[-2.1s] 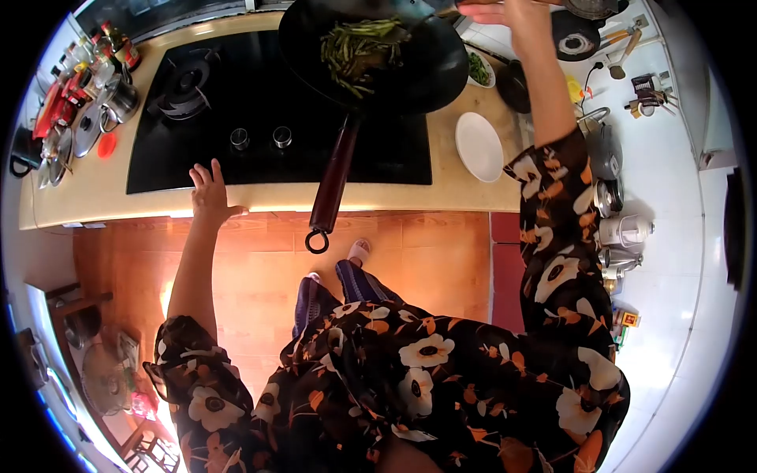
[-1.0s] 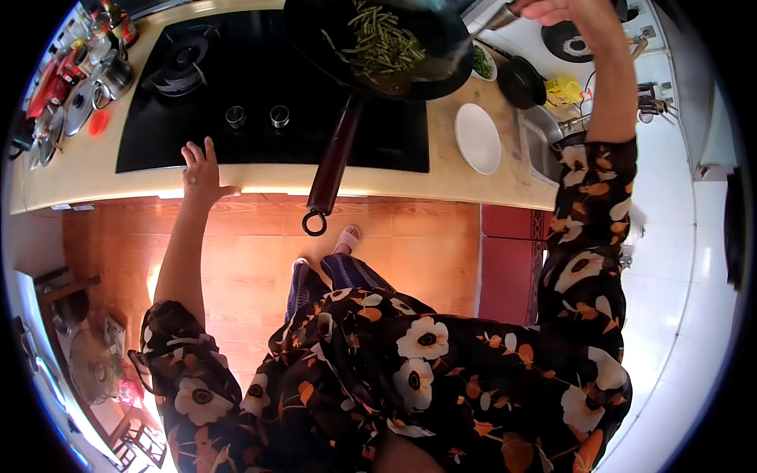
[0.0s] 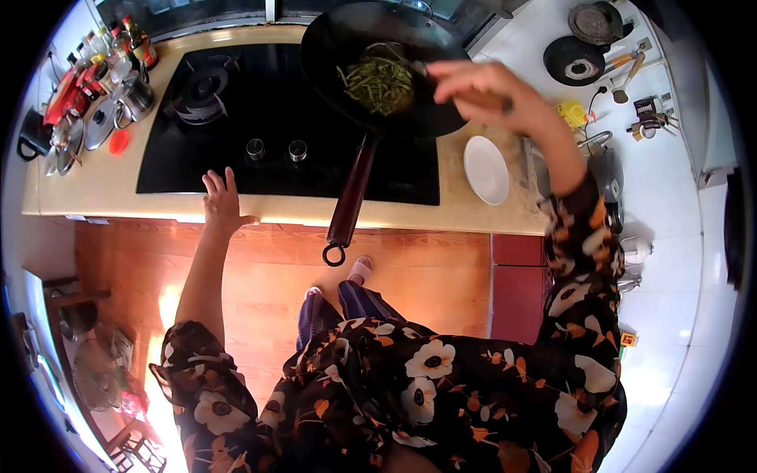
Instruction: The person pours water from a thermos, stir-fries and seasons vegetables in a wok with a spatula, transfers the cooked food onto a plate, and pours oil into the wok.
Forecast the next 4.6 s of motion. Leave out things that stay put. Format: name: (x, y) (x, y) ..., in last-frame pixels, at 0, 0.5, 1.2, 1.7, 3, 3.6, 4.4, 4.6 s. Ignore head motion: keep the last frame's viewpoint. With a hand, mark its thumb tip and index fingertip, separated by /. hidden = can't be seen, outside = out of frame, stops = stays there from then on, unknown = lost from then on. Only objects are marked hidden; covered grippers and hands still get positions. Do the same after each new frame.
metal spatula with wooden handle: (435, 76) (440, 148) (476, 130) (521, 110) (513, 70) (540, 100) (475, 97) (515, 74)
white plate: (486, 170) (486, 170) (486, 170) (486, 170) (510, 175) (469, 45) (323, 32) (274, 72)
stir-fried green beans: (377, 80) (406, 100) (442, 106) (501, 97) (501, 97) (501, 97) (424, 77) (411, 80)
left hand: (254, 223)/(227, 168) (257, 217)/(228, 169) (357, 187)/(380, 195) (479, 190)/(459, 181) (474, 224)/(451, 202) (420, 38)/(422, 11) (280, 67)/(280, 61) (239, 125)/(239, 115)
right hand: (466, 105)/(450, 98) (462, 198)/(456, 186) (510, 142)/(499, 137) (550, 105)/(535, 102) (555, 51)/(537, 47) (573, 115)/(562, 109) (525, 95)/(510, 95) (559, 42)/(543, 45)

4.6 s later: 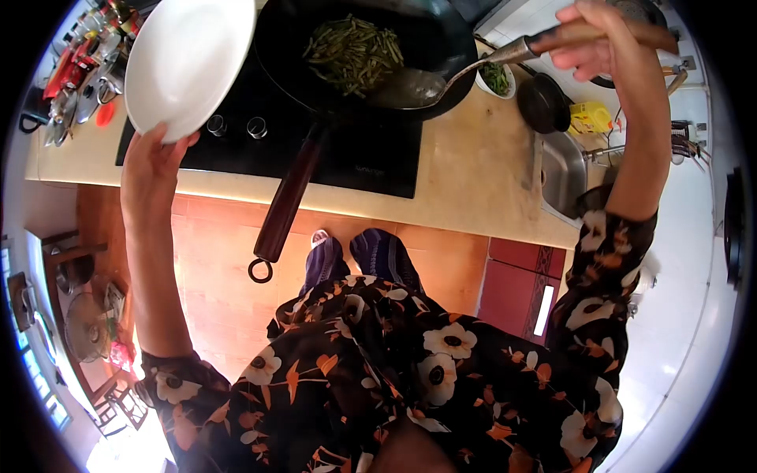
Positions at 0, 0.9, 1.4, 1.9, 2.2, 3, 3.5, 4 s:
metal spatula with wooden handle: (511, 52) (476, 35) (457, 6) outside (434, 20) (433, 59) (507, 56) (554, 56)
white plate: (189, 61) (162, 181) (167, 189) (168, 193) (174, 176) (247, 92) (344, 37) (344, 42)
stir-fried green beans: (354, 54) (339, 45) (321, 33) (329, 34) (325, 51) (343, 24) (369, 14) (349, 39)
left hand: (162, 121)/(170, 106) (154, 241)/(157, 228) (156, 247)/(159, 233) (156, 251)/(159, 239) (151, 235)/(155, 220) (181, 108)/(200, 103) (300, 47)/(305, 47) (291, 59)/(299, 56)
right hand: (582, 12)/(560, 17) outside/(517, 2) outside outside (523, 53)/(500, 40) (508, 87)/(493, 80) (604, 106)/(585, 90) (615, 171)/(611, 152)

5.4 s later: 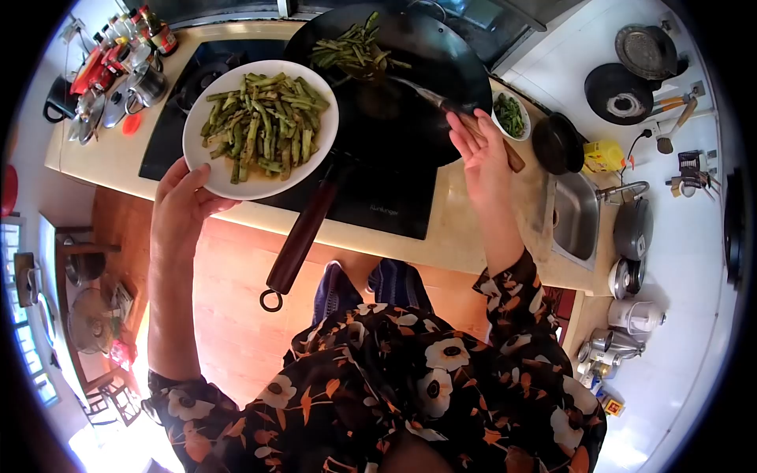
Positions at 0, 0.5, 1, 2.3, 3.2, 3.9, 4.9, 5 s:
metal spatula with wooden handle: (423, 93) (529, 71) (548, 109) (465, 90) (529, 31) (525, 88) (418, 76) (442, 58)
white plate: (260, 130) (330, 95) (353, 92) (223, 153) (335, 87) (264, 105) (227, 128) (245, 109)
stir-fried green beans: (264, 124) (335, 88) (353, 92) (226, 150) (339, 82) (268, 101) (228, 125) (247, 107)
left hand: (205, 165)/(218, 152) (285, 112)/(293, 108) (307, 108)/(316, 106) (176, 199)/(186, 183) (293, 105)/(301, 100) (209, 141)/(222, 130) (185, 169)/(195, 157) (197, 145)/(209, 135)
right hand: (486, 119)/(474, 112) (634, 109)/(612, 91) (653, 282)/(662, 244) (536, 83)/(522, 79) (663, 54)/(631, 34) (577, 73)/(566, 72) (493, 105)/(482, 97) (519, 85)/(505, 76)

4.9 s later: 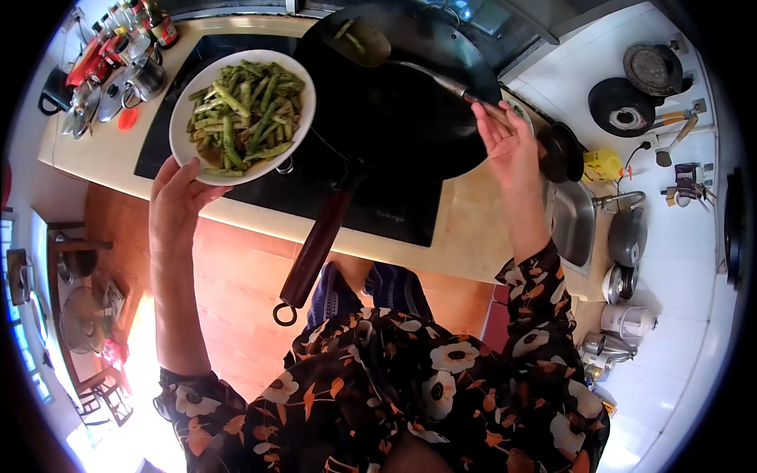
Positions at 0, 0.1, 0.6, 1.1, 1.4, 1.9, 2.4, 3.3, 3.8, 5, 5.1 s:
metal spatula with wooden handle: (440, 79) (464, 63) (532, 89) (528, 111) (481, 92) (435, 82) (467, 51) (477, 105) (456, 96) (521, 114) (522, 116)
white plate: (242, 117) (265, 98) (322, 81) (243, 111) (224, 133) (234, 124) (269, 83) (238, 117) (235, 132) (286, 89) (290, 85)
stir-fried green beans: (244, 115) (268, 96) (324, 78) (245, 110) (227, 130) (236, 121) (270, 80) (239, 115) (236, 129) (288, 87) (293, 83)
left hand: (193, 159)/(204, 147) (211, 132)/(223, 123) (273, 106)/(284, 100) (199, 157)/(208, 144) (181, 180)/(189, 166) (194, 164)/(201, 154) (226, 120)/(237, 109) (197, 163)/(205, 149) (193, 176)/(201, 164) unknown
right hand: (512, 111)/(500, 103) (537, 93)/(523, 84) (624, 245)/(629, 216) (590, 82)/(573, 85) (549, 85)/(534, 83) (505, 107)/(493, 101) (600, 222)/(597, 179) (548, 93)/(531, 93) (525, 109)/(513, 102) (594, 300)/(593, 265) (597, 293)/(597, 262)

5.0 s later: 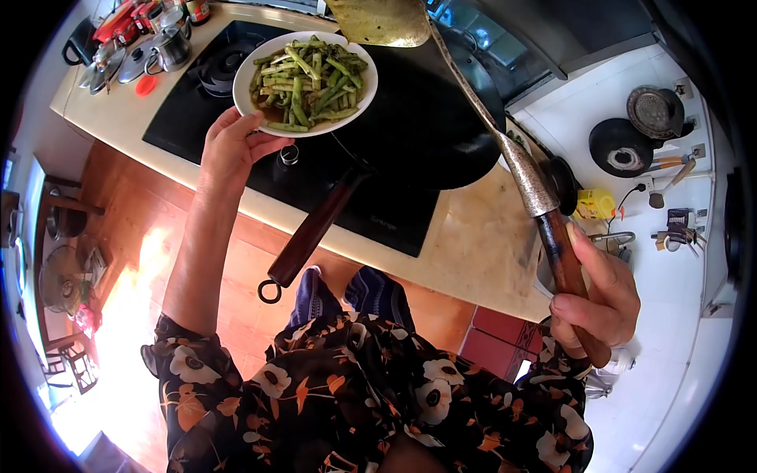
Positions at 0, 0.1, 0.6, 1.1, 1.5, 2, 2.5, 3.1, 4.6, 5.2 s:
metal spatula with wooden handle: (509, 148) (510, 150) (542, 141) (538, 131) (440, 89) (497, 114) (481, 146) (490, 133) (475, 100) (511, 142)
white plate: (300, 88) (305, 85) (284, 98) (252, 121) (270, 106) (298, 85) (303, 89) (266, 114) (293, 91) (298, 95)
stir-fried green beans: (303, 87) (308, 84) (288, 98) (254, 119) (272, 104) (302, 83) (307, 87) (269, 113) (296, 90) (301, 94)
right hand: (552, 331)/(555, 299) (556, 326)/(560, 296) (599, 132)/(589, 129) (598, 102)/(584, 107) (504, 129)/(492, 121) (572, 294)/(573, 272) (542, 306)/(553, 289) (556, 126)/(540, 124) (555, 269)/(565, 224) (585, 272)/(584, 242)

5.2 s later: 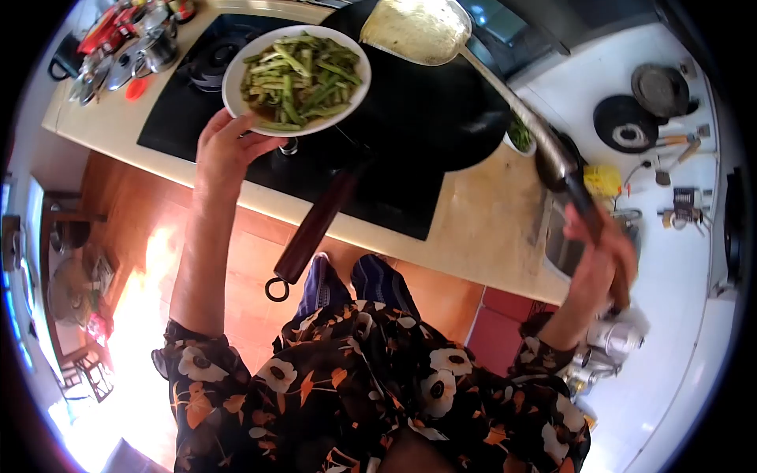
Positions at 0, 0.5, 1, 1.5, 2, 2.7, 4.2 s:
metal spatula with wooden handle: (526, 121) (505, 138) outside stops
white plate: (296, 80) (302, 104) (502, 283) (538, 347) (568, 362) (553, 322) hidden
stir-fried green beans: (299, 79) (287, 116) (503, 283) (538, 348) (568, 363) (553, 324) hidden
small black pot with handle: (556, 161) (556, 161) (556, 161) (556, 161) (556, 161) (556, 161) outside
left hand: (250, 112)/(260, 103) (220, 143)/(241, 122) (483, 320)/(474, 289) (535, 338)/(534, 330) (559, 351)/(560, 350) (543, 312)/(536, 310) (296, 6)/outside
right hand: (604, 255)/(602, 224) (548, 170)/(535, 155) (503, 350)/(495, 344) (444, 387)/(437, 383) (439, 378)/(434, 373) (379, 321)/(376, 315) outside

